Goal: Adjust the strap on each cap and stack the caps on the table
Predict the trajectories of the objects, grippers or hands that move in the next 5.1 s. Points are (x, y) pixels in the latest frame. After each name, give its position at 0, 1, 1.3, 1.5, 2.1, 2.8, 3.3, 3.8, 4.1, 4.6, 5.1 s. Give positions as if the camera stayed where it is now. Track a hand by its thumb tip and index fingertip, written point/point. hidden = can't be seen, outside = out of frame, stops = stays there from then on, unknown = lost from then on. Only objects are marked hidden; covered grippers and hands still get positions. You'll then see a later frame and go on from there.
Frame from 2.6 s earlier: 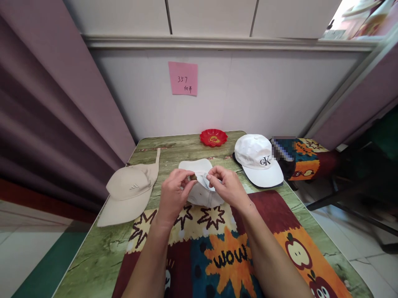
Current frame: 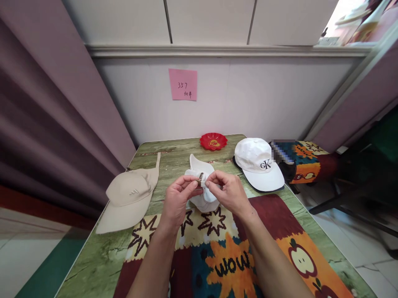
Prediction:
left hand: (200, 182)/(198, 180) (202, 186)/(199, 184) (194, 182)/(191, 182) (195, 183)/(192, 183) (196, 189)/(196, 193) (198, 192)/(197, 192) (200, 192)/(199, 186) (197, 192)/(199, 181) (198, 193)/(198, 189) (197, 191)/(196, 192) (179, 188)/(187, 179)
right hand: (208, 183)/(208, 186) (205, 184)/(205, 189) (217, 172)/(210, 179) (207, 186)/(206, 186) (205, 187)/(205, 191) (203, 189)/(202, 192) (203, 187)/(202, 191) (203, 187)/(203, 192) (202, 189)/(203, 193) (209, 183)/(208, 189) (236, 188)/(221, 175)

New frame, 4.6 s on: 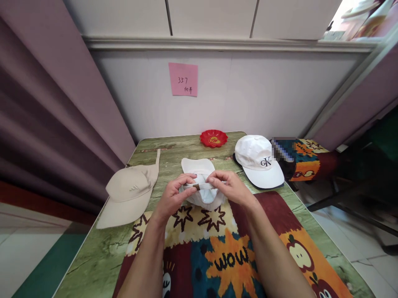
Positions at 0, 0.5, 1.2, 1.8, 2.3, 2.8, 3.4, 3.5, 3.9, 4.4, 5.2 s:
white cap with blue pony logo: (201, 184) (203, 184) (201, 187) (195, 196) (195, 190) (202, 184) (198, 201) (198, 202) (198, 203) (212, 193) (172, 165)
left hand: (197, 188)/(196, 189) (179, 185)/(187, 176) (175, 177)/(176, 164) (157, 176)/(185, 163) (155, 177)/(186, 164) (161, 175)/(186, 162) (152, 182)/(185, 166) (151, 184)/(184, 167) (143, 189)/(180, 173) (187, 174)/(200, 168) (149, 173)/(152, 162)
right hand: (209, 180)/(208, 186) (236, 185)/(221, 172) (224, 170)/(217, 169) (216, 169)/(208, 167) (227, 166)/(204, 162) (222, 168)/(204, 165) (223, 167)/(204, 165) (223, 167)/(205, 165) (227, 170)/(213, 170) (232, 162)/(220, 157) (204, 179)/(201, 168)

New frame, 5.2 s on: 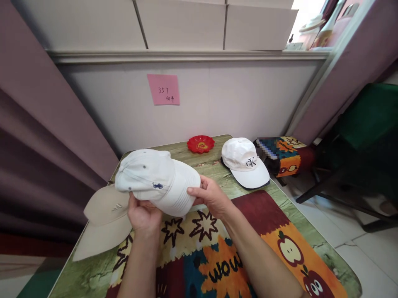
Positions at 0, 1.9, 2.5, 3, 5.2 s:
white cap with blue pony logo: (155, 180) (246, 157) (244, 160) stops
beige cap: (106, 217) (106, 217) (106, 217) (106, 217) (196, 196)
left hand: (132, 190)/(135, 178) (164, 188)/(170, 183) (166, 188)/(171, 185) (128, 193)/(114, 192) (162, 192)/(168, 189)
right hand: (188, 191)/(186, 179) (263, 168)/(270, 163) (254, 169)/(264, 162) (238, 163)/(238, 156) unknown

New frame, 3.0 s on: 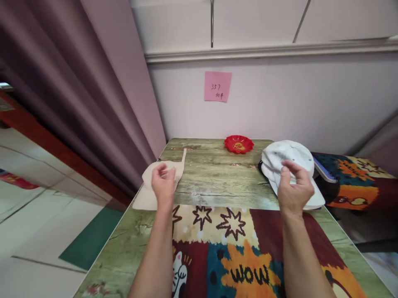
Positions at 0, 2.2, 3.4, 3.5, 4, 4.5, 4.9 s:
beige cap: (151, 182) (227, 190) (227, 189) (227, 190) (230, 190) stops
left hand: (176, 168)/(165, 165) (205, 176)/(208, 175) (213, 183)/(216, 180) (219, 187)/(220, 180) (222, 188)/(225, 181) (216, 180)/(222, 173) (218, 180)/(223, 173)

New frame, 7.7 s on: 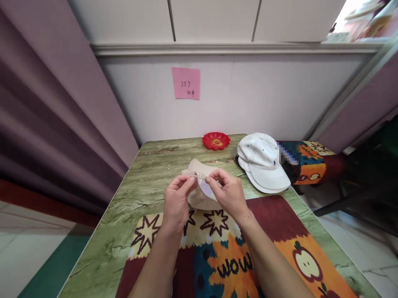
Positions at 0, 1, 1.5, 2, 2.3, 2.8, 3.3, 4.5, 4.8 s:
left hand: (195, 178)/(192, 179) (199, 179)/(196, 177) (200, 180)/(197, 179) (202, 181)/(199, 181) (203, 182)/(201, 180) (200, 182)/(198, 178) (202, 181)/(201, 182) (199, 182)/(196, 185) (196, 181)/(192, 185)
right hand: (207, 178)/(210, 183) (205, 182)/(206, 186) (205, 183)/(205, 186) (207, 183)/(207, 187) (205, 182)/(207, 182) (210, 183)/(211, 186) (208, 184)/(208, 181) (205, 186)/(201, 179) (208, 187)/(206, 171)

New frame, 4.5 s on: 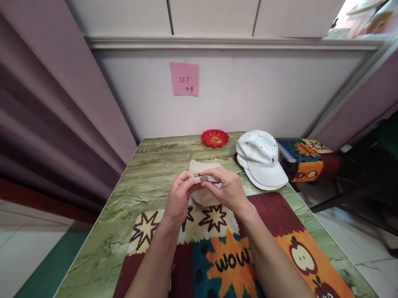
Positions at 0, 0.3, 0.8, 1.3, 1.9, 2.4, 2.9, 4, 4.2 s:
left hand: (197, 179)/(194, 182) (194, 178)/(191, 182) (182, 173)/(178, 175) (182, 174)/(180, 175) (188, 175)/(182, 164) (202, 186)/(202, 182) (201, 181)/(197, 180) (197, 180)/(192, 186) (201, 182)/(195, 187)
right hand: (204, 183)/(200, 176) (207, 184)/(205, 168) (218, 180)/(213, 177) (219, 180)/(215, 180) (209, 182)/(207, 183) (209, 182)/(206, 184) (206, 178)/(205, 180) (198, 184)/(198, 177) (201, 183)/(200, 180)

